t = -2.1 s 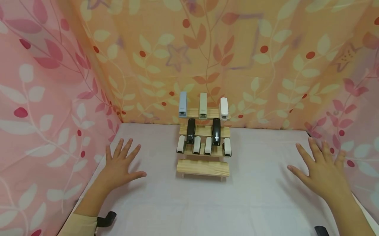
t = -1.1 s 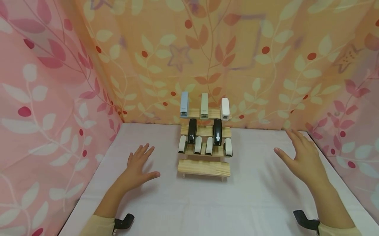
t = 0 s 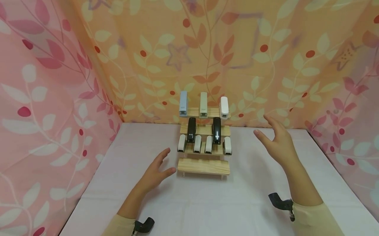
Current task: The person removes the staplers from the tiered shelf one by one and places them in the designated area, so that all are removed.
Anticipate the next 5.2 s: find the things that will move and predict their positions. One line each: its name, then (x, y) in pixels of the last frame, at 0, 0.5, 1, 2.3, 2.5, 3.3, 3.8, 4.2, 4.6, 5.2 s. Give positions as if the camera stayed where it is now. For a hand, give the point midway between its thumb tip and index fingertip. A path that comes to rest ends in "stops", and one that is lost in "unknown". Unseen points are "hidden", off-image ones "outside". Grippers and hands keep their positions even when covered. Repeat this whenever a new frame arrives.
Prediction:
white stapler: (224, 106) (224, 106) (224, 106) (224, 106) (225, 105) (230, 106) (245, 115) (251, 128) (253, 133) (250, 141)
left hand: (172, 159) (178, 162) (180, 165) stops
right hand: (260, 123) (247, 115) (231, 109) (224, 107) (226, 108) (234, 108) (249, 119) (256, 132) (257, 137) (254, 145)

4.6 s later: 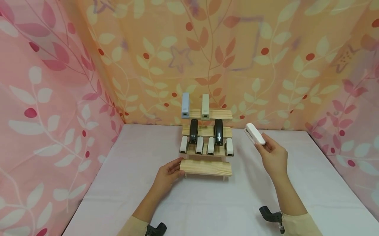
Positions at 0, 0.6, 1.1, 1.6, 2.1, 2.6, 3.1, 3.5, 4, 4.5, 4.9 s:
white stapler: (255, 134) (252, 142) (251, 147) stops
right hand: (259, 139) (256, 146) (254, 150) (253, 151) (250, 154) (248, 155) (250, 153) (253, 136) (231, 110) (208, 105) (200, 108)

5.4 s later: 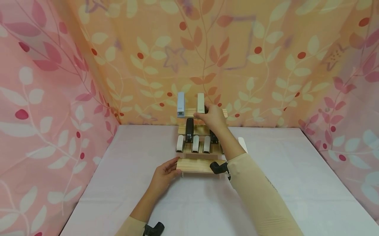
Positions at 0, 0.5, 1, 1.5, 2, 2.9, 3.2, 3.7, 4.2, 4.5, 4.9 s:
pale green stapler: (201, 104) (201, 103) (201, 103) (207, 101) (232, 104) (260, 126) (262, 131) (260, 140) (258, 145) stops
right hand: (196, 111) (199, 109) (201, 106) (210, 102) (236, 108) (265, 131) (266, 136) (264, 144) (262, 148) (260, 151) (259, 152)

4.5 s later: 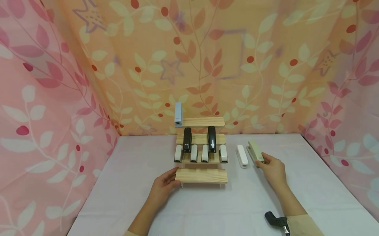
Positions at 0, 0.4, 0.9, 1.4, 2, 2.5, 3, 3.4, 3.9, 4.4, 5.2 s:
right hand: (260, 157) (258, 159) (262, 156) (262, 144) (241, 123) (202, 107) (182, 109) (177, 115) (173, 119) (175, 119) (182, 112)

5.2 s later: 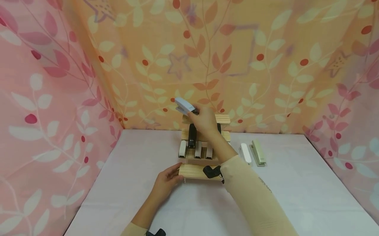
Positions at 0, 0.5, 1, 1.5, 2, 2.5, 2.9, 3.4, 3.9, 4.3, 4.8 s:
light blue stapler: (186, 107) (207, 103) (246, 113) (268, 130) (277, 133) (278, 139) (276, 145) (273, 150) (272, 151) stops
right hand: (188, 108) (212, 107) (254, 119) (276, 138) (285, 140) (285, 146) (283, 150) (280, 154) (278, 156) (277, 160) (276, 161)

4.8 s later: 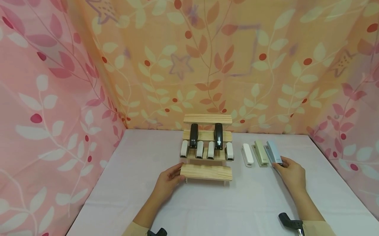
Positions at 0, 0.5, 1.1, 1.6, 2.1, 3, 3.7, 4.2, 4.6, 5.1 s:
black stapler: (219, 136) (219, 136) (219, 136) (219, 136) (219, 136) (219, 135) (219, 135) (220, 134) (226, 131) (251, 131)
right hand: (278, 162) (278, 162) (286, 150) (264, 140) (236, 136) (217, 137) (218, 139) (222, 136) (230, 134) (258, 137)

